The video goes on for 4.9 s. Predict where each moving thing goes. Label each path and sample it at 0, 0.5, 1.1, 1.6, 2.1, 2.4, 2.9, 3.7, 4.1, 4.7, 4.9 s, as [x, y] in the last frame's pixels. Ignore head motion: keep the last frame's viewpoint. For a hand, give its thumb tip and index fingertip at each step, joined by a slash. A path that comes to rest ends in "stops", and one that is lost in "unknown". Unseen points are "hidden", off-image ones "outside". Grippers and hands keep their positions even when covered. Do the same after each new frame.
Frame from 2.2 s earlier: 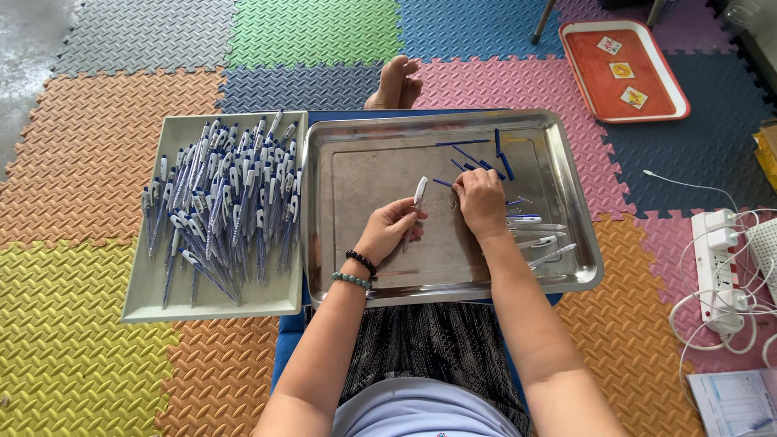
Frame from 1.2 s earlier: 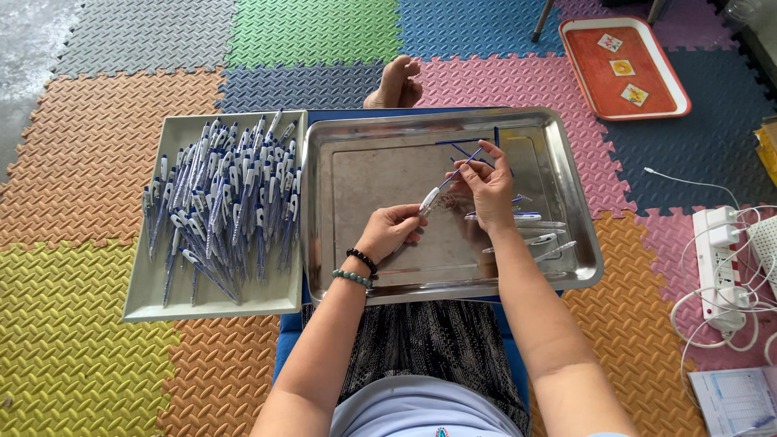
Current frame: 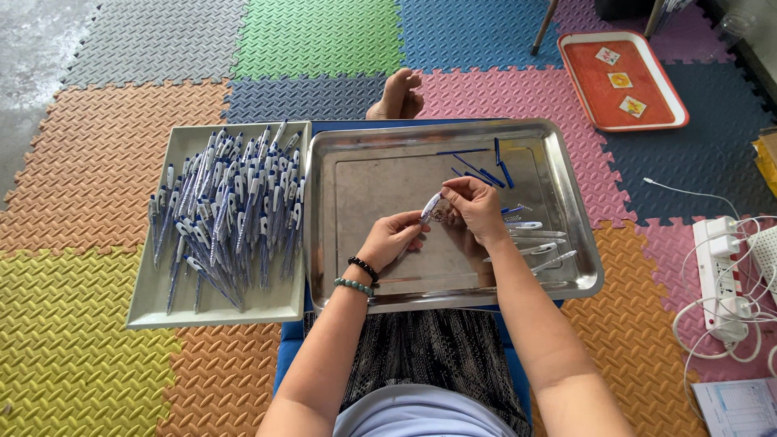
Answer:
blue pen plunger: [478, 178] [478, 178] [478, 178] [478, 178] [475, 180] [479, 174] [479, 173] [483, 181] [463, 181] [455, 195] [456, 195]
right hand: [439, 189]/[442, 184] [440, 189]/[440, 189] [472, 173]/[473, 173] [528, 175]/[528, 171] [478, 185]/[486, 183] [482, 179]/[478, 164] [473, 178]/[482, 157] [493, 173]/[483, 156] [460, 183]/[463, 179] [452, 191]/[454, 193] [457, 184]/[453, 190]

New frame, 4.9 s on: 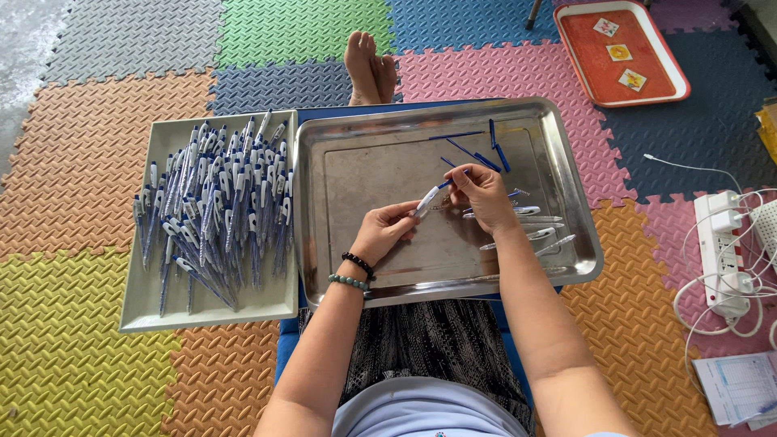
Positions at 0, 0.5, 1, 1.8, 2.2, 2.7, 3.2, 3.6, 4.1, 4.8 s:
clear pen barrel with white clip: [415, 215] [417, 214] [415, 213] [414, 212] [415, 211] [408, 199] hidden hidden hidden hidden
blue pen plunger: [448, 182] [448, 177] [443, 180] [437, 184] [436, 185] [421, 169] hidden hidden hidden hidden
left hand: [414, 221]/[420, 202] [416, 219]/[421, 202] [416, 219]/[420, 203] [414, 218]/[419, 203] [415, 218]/[420, 204] [406, 207]/[410, 192] [252, 191]/[246, 180] [263, 197]/[252, 187] [400, 211]/[404, 199] [426, 227]/[430, 215]
right hand: [451, 169]/[447, 176] [447, 172]/[447, 160] [444, 175]/[444, 164] [439, 180]/[434, 178] [437, 183]/[434, 185] [490, 149]/[488, 148] [483, 167]/[488, 160] [511, 158]/[516, 153] [519, 189]/[523, 187] [501, 235]/[506, 231]

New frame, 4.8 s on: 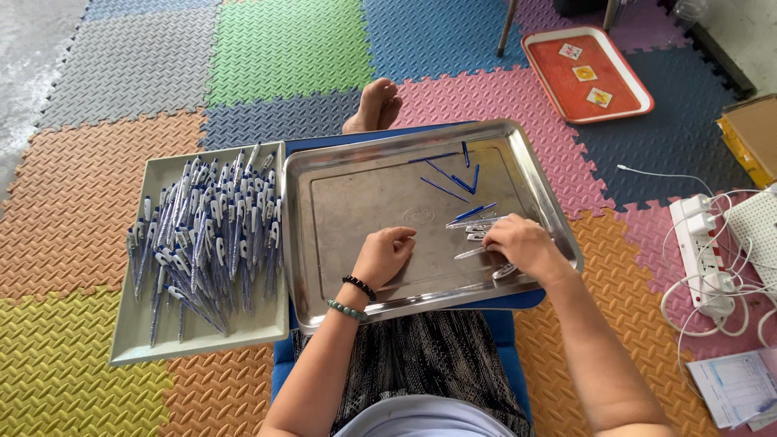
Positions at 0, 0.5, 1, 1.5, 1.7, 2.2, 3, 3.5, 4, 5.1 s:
clear pen barrel with white clip: [487, 249] [375, 235] [375, 237] [375, 232] [372, 232] [372, 229] [380, 231] [379, 233] [376, 235] [368, 229]
thin blue ink refill: [476, 214] [476, 214] [476, 214] [476, 214] [476, 214] [477, 213] [431, 183] [427, 191] [389, 232] hidden
left hand: [411, 245]/[414, 233] [388, 221]/[392, 213] [391, 223]/[394, 213] [387, 220]/[391, 211] [383, 218]/[387, 210] [386, 220]/[386, 208] [392, 225]/[395, 216] [396, 228]/[399, 219] [393, 226]/[397, 217] [382, 220]/[387, 210]
right hand: [485, 248]/[489, 244] [391, 231]/[392, 235] [398, 189]/[404, 180] [392, 198]/[395, 195] [398, 200]/[400, 197] [495, 208]/[492, 205] [461, 157]/[464, 157] [443, 167]/[446, 167] [409, 203]/[404, 198] [468, 195]/[470, 190]

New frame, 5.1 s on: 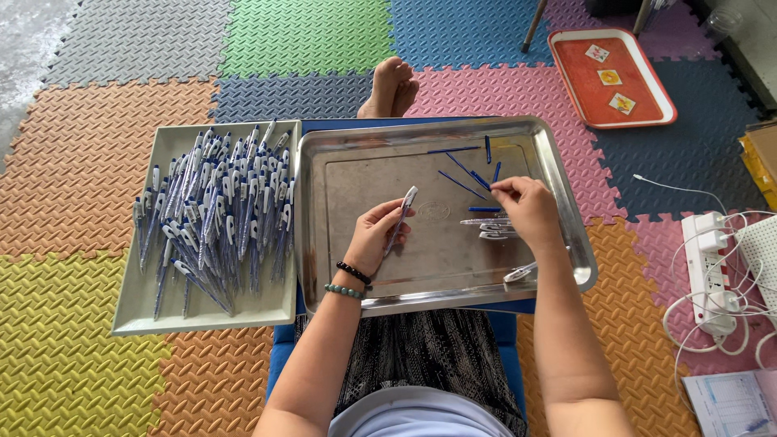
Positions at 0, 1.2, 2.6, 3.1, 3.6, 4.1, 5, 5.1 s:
blue pen plunger: [483, 210] [450, 191] [434, 189] stops
right hand: [490, 193]/[493, 188] [450, 195]/[454, 186] [434, 181]/[441, 172] [429, 185]/[432, 174] [425, 189]/[427, 178] stops

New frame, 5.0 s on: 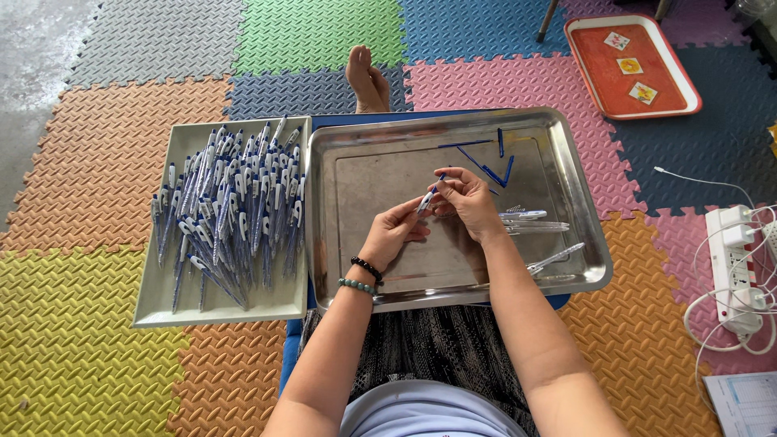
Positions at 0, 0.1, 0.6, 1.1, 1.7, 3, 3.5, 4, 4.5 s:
clear pen barrel with white clip: [414, 217] [414, 217] [415, 218] [414, 218] [414, 219] [248, 186] hidden hidden hidden
left hand: [417, 214]/[422, 197] [416, 213]/[422, 196] [416, 214]/[423, 196] [415, 213]/[421, 197] [416, 213]/[422, 198] [259, 191]/[251, 175] [323, 178]/[323, 165] [400, 210]/[403, 202] [400, 207]/[403, 204]
right hand: [435, 181]/[435, 172] [435, 181]/[436, 173] [438, 179]/[434, 178] [430, 183]/[427, 187] [427, 185]/[430, 196] [439, 176]/[440, 176] [500, 181]/[503, 168] [534, 203]/[532, 197] [515, 205]/[515, 202]

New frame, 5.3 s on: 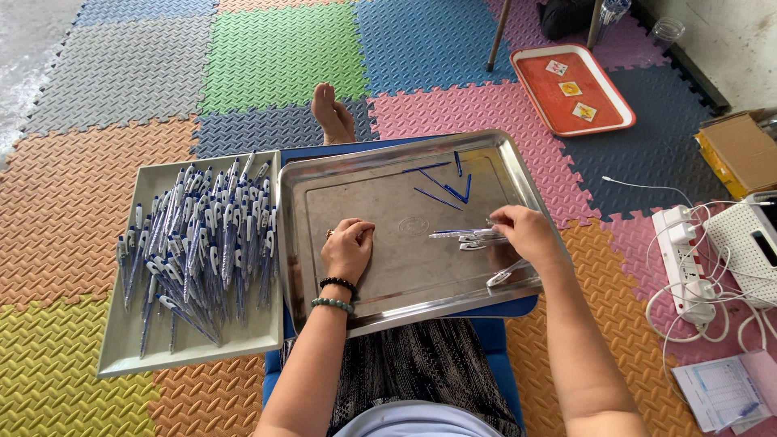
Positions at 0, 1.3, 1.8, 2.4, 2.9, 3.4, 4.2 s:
clear pen barrel with white clip: [490, 238] [490, 238] [392, 228] [389, 230] [357, 209] [358, 213] [346, 209]
blue pen plunger: hidden hidden hidden hidden hidden [616, 297] [486, 196]
left hand: [370, 233]/[373, 228] [371, 233]/[372, 227] [391, 239]/[393, 223] [379, 235]/[383, 227] [338, 216]/[343, 208] [339, 220]/[344, 213] [330, 220]/[331, 212]
right hand: [495, 227]/[493, 218] [494, 239]/[499, 234] [404, 228]/[406, 224] [421, 224]/[423, 220] [554, 177]/[556, 172] [598, 308]/[609, 293] [491, 206]/[486, 194]

